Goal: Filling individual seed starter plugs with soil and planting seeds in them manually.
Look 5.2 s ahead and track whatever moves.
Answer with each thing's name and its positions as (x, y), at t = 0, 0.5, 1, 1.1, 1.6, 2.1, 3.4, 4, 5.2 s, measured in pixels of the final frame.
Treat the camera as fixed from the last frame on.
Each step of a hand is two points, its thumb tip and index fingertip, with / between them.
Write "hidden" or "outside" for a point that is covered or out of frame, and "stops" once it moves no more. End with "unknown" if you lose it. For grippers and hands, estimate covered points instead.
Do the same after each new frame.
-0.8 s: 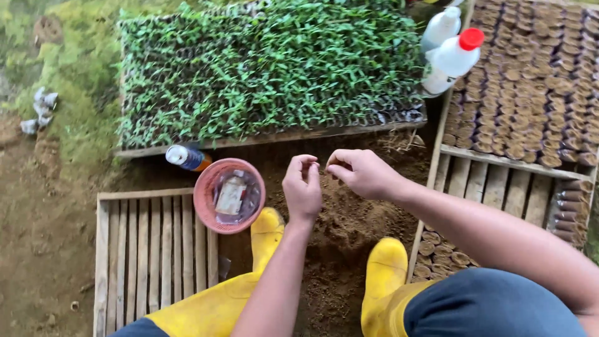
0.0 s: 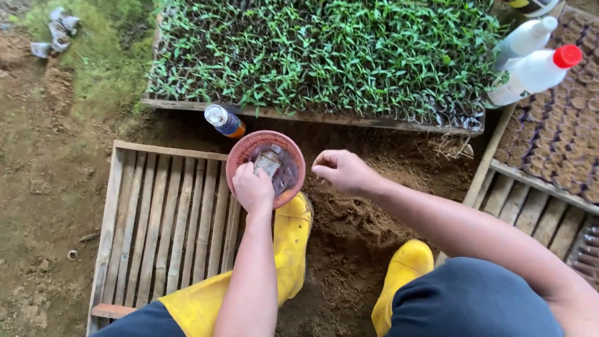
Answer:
small clear plastic seedling bag: hidden (367, 165) (417, 211) (420, 210) (418, 212) (418, 206) (411, 199) (410, 201) (379, 188)
left hand: (256, 171)/(255, 165) (360, 172)/(368, 173) (410, 203)/(410, 193) (414, 203)/(412, 194) (408, 208)/(410, 208) (408, 204)/(411, 202) (408, 200)/(407, 199) (406, 199)/(409, 200) (383, 196)/(382, 194)
right hand: (315, 171)/(312, 173) (385, 172)/(371, 148) (424, 214)/(422, 204) (430, 210)/(428, 203) (424, 209)/(422, 202) (422, 200)/(420, 197) (414, 206)/(415, 198) (411, 205)/(410, 196) (384, 205)/(379, 186)

